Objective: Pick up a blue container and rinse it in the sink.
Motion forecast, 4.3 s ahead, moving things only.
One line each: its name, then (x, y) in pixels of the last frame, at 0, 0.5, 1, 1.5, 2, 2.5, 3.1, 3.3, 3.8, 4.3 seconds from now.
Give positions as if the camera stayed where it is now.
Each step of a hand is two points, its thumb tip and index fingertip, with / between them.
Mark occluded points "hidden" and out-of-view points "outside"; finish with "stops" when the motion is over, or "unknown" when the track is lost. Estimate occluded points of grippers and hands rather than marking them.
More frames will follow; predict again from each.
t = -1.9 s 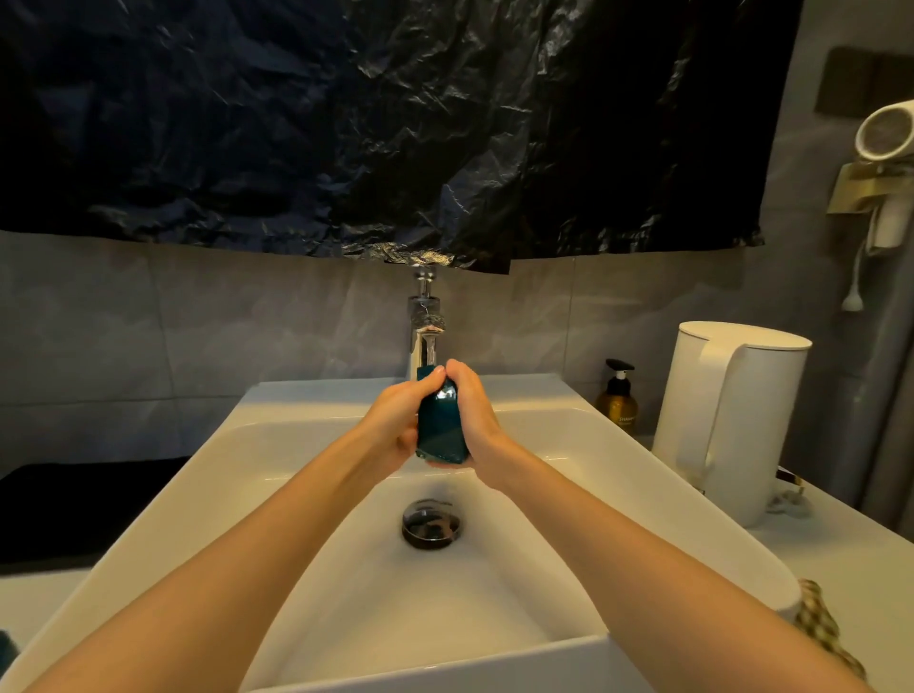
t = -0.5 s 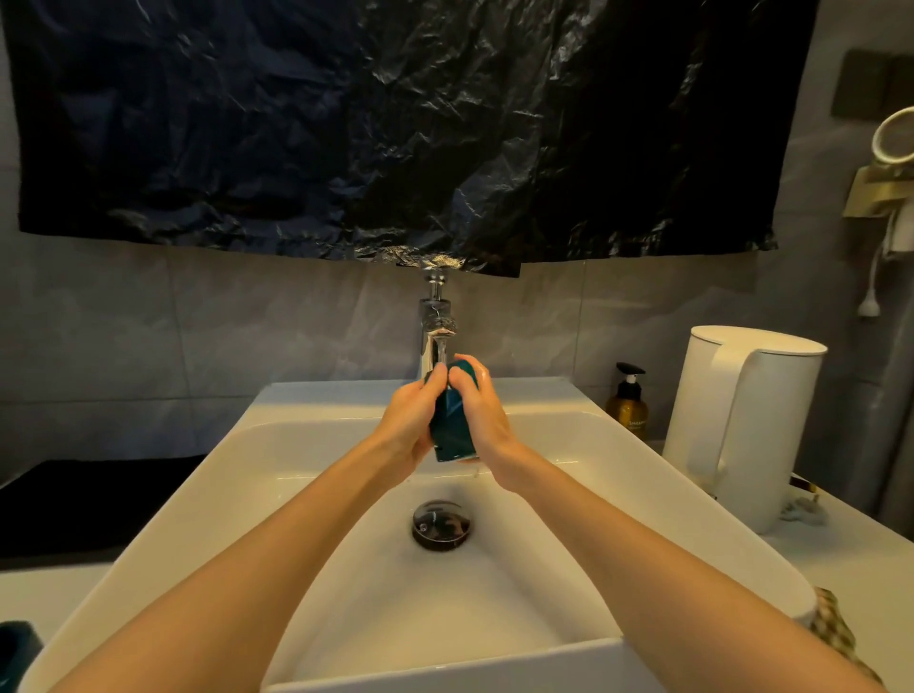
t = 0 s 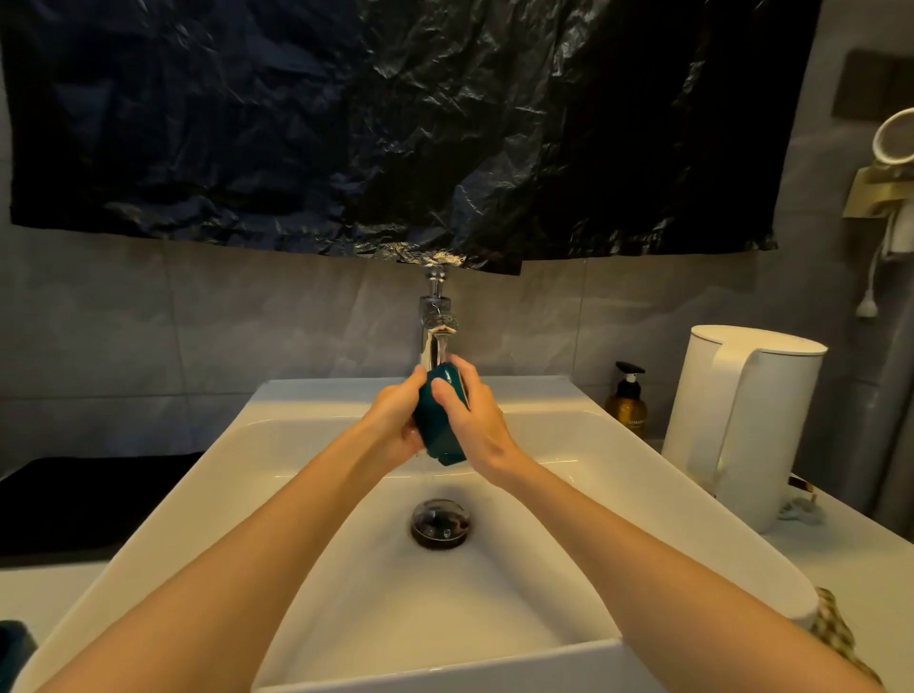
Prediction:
teal faceted ceramic container: (441, 416) (433, 426) (431, 430) (430, 427) (425, 429) (415, 425) (417, 420) (400, 408) (414, 409) (399, 401)
left hand: (423, 365)/(439, 385) (419, 368)/(440, 389) (420, 372)/(432, 395) (412, 369)/(426, 393) (409, 376)/(423, 397) (410, 378)/(422, 399) (420, 382)/(430, 400) (397, 381)/(413, 392) (404, 359)/(417, 379) (380, 357)/(396, 376)
right hand: (433, 376)/(442, 350) (419, 379)/(423, 366) (415, 391)/(421, 373) (425, 371)/(429, 395) (436, 371)/(425, 405) (439, 389)/(414, 402) (435, 379)/(417, 398) (438, 391)/(418, 389) (441, 381)/(415, 393) (419, 388)/(410, 380)

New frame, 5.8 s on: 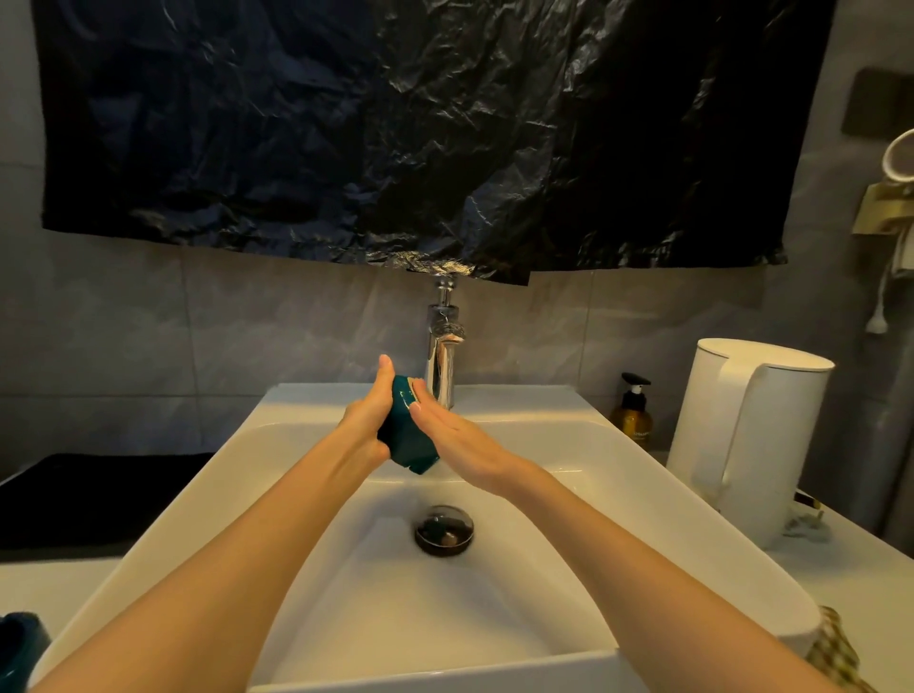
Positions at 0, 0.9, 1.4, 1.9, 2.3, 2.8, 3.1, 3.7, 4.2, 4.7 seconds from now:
teal faceted ceramic container: (407, 426) (423, 426) (460, 413) (447, 417) (436, 433) (433, 420) (439, 424) (484, 429) (486, 404) (469, 427)
left hand: (392, 353)/(411, 395) (431, 364)/(430, 397) (484, 446)/(470, 429) (437, 410)/(429, 413) (416, 440)/(414, 422) (415, 419)/(407, 394) (418, 421)/(410, 393) (462, 425)/(474, 383) (464, 425)/(474, 362) (454, 411)/(465, 376)
right hand: (410, 400)/(404, 380) (478, 379)/(452, 395) (464, 393)/(456, 404) (465, 393)/(451, 404) (479, 335)/(479, 299) (449, 303)/(432, 273) (453, 320)/(438, 276) (486, 428)/(491, 405) (490, 421)/(504, 369) (481, 416)/(477, 400)

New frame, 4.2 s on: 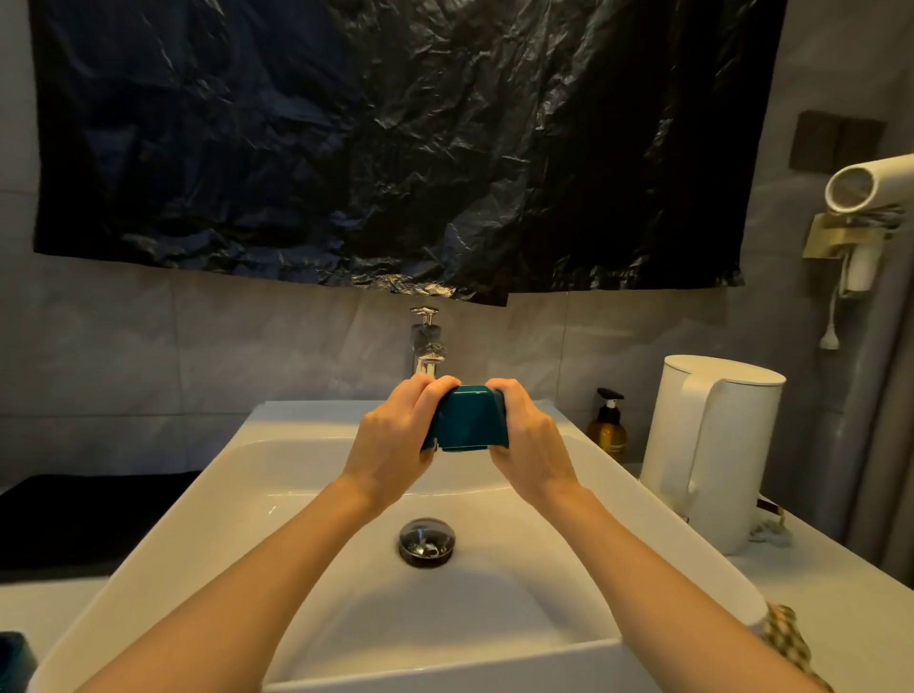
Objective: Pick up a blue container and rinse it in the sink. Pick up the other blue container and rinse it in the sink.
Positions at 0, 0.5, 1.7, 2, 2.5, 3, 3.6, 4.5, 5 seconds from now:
teal faceted ceramic container: (466, 419) (450, 441) outside outside outside outside outside outside hidden
teal faceted ceramic container: (13, 663) (13, 663) (13, 663) (13, 663) (13, 663) (13, 663) outside (337, 466) (461, 470)
left hand: (446, 440)/(454, 379) (436, 427)/(446, 393) outside outside outside outside outside (298, 456)/(306, 464) (447, 476)/(465, 461)
right hand: (470, 435)/(483, 386) (462, 430)/(458, 415) outside outside outside outside outside (378, 431)/(392, 427) (479, 431)/(469, 440)

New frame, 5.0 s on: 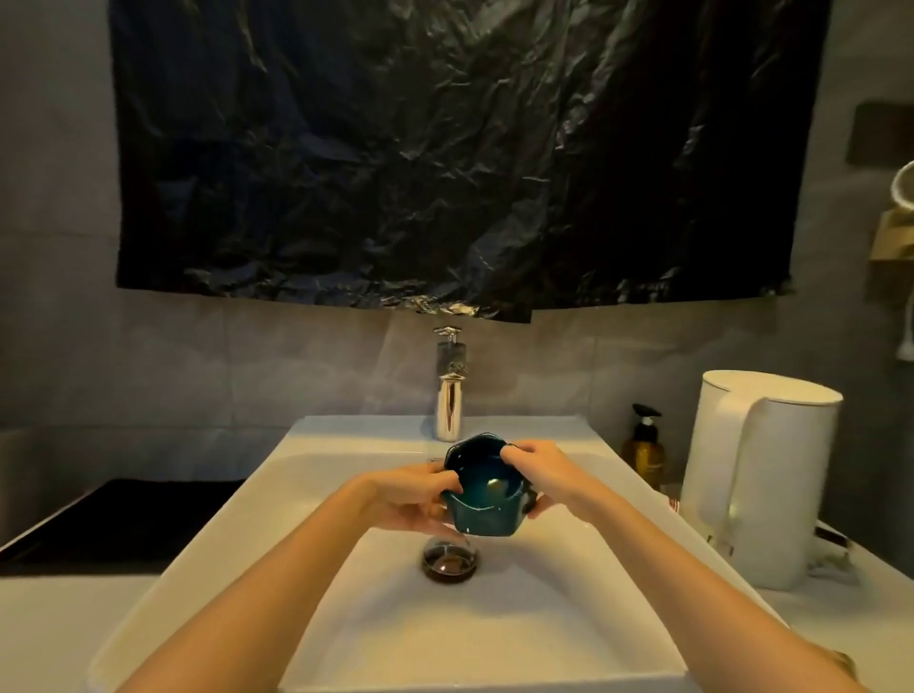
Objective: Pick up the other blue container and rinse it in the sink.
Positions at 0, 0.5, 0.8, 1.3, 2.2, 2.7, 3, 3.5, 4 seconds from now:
teal faceted ceramic container: (487, 486) (487, 477) (485, 457) (484, 479) (448, 451) (452, 462) (442, 465) (434, 480) (439, 478)
left hand: (467, 494)/(485, 479) (465, 492)/(473, 440) (466, 472)/(475, 415) (463, 463)/(471, 439) (431, 439)/(426, 445) (431, 445)/(431, 450) stops
right hand: (500, 449)/(491, 458) (505, 464)/(487, 431) (511, 461)/(501, 416) (501, 444)/(491, 437) (439, 322)/(439, 315) (463, 334)/(459, 316) (456, 482)/(450, 492) (430, 522)/(416, 478) (440, 515)/(434, 478)

